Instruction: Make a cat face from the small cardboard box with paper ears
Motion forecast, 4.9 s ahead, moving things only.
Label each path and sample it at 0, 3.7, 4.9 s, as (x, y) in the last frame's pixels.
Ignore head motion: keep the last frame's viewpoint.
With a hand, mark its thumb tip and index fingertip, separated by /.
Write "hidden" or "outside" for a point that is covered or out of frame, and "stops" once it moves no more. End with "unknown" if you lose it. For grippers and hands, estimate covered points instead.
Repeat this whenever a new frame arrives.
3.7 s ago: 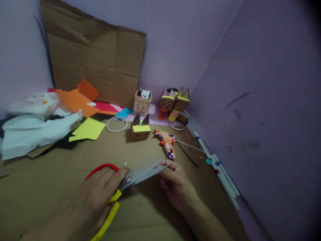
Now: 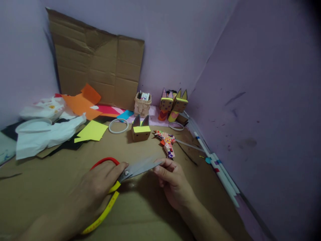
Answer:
scissors with red and yellow handles: (123, 175) hidden (98, 158)
tiny pink paper piece: (154, 169) (149, 161) (152, 159)
right hand: (152, 168)/(154, 168) (151, 167)/(150, 162) (156, 161)/(151, 162)

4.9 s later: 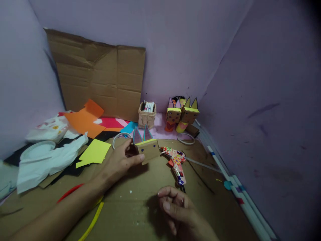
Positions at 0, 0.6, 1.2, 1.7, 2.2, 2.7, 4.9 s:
small cardboard box with paper ears: (147, 151) (149, 175) (151, 181) (146, 180) (147, 181) (151, 181) (139, 168)
tiny pink paper piece: (159, 194) (162, 195) (168, 181) (150, 180) (150, 181) (151, 181) hidden
left hand: (146, 155)/(144, 142) (145, 174)/(147, 163) (145, 180)/(144, 163) (146, 182)/(145, 163) (145, 182)/(144, 164) (144, 181)/(144, 164) (138, 176)/(129, 158)
right hand: (164, 202)/(158, 196) (167, 205)/(162, 196) (168, 179)/(167, 187) (146, 177)/(151, 187) (149, 180)/(151, 184) (179, 161)/(179, 166) unknown

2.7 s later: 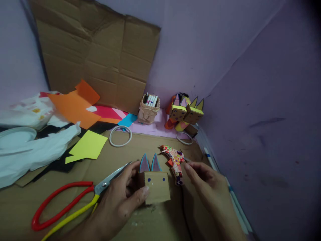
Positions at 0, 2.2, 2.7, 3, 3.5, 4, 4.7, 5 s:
small cardboard box with paper ears: (155, 186) (142, 171) (142, 171) (142, 172) (150, 177) stops
tiny pink paper piece: (153, 184) hidden hidden hidden (146, 175) (148, 177) hidden hidden
left hand: (148, 185)/(144, 164) (140, 179)/(128, 157) (141, 178)/(129, 156) (140, 176)/(128, 155) (141, 176)/(135, 160) (143, 177)/(135, 162) (143, 182)/(137, 162) (145, 179)/(137, 162)

